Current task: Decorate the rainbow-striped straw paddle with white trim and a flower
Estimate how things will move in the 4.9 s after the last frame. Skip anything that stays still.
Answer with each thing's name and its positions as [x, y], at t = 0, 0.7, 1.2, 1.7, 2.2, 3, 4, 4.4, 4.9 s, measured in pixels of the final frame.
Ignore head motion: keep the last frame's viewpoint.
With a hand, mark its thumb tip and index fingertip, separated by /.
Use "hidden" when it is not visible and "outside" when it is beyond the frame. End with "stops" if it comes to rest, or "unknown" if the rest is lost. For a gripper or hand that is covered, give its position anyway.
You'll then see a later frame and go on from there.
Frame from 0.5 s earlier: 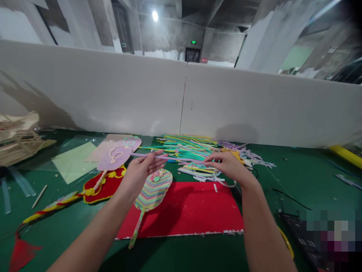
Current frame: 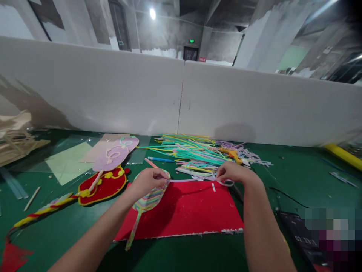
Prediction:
lavender straw strip: [196, 180] [197, 197] [194, 196] [195, 196] [195, 198] [195, 198] [187, 197] [182, 197] [183, 195]
pink straw strip: hidden hidden [197, 143] [209, 127] [200, 136] [239, 169] [186, 192] [182, 194] [183, 194]
left hand: [167, 181]/[168, 182] [165, 193]/[168, 194] [161, 187]/[164, 188] [164, 182]/[167, 184] [166, 170]/[165, 159] [193, 221]/[190, 221] [175, 192]/[176, 195] [173, 192]/[174, 195] [171, 192]/[171, 197]
right hand: [218, 181]/[218, 183] [205, 150]/[202, 149] [198, 146]/[199, 144] [206, 126]/[208, 127] [213, 132]/[216, 134] [246, 150]/[250, 151] [189, 191]/[188, 193] [184, 197]/[185, 196] [188, 197]/[190, 198]

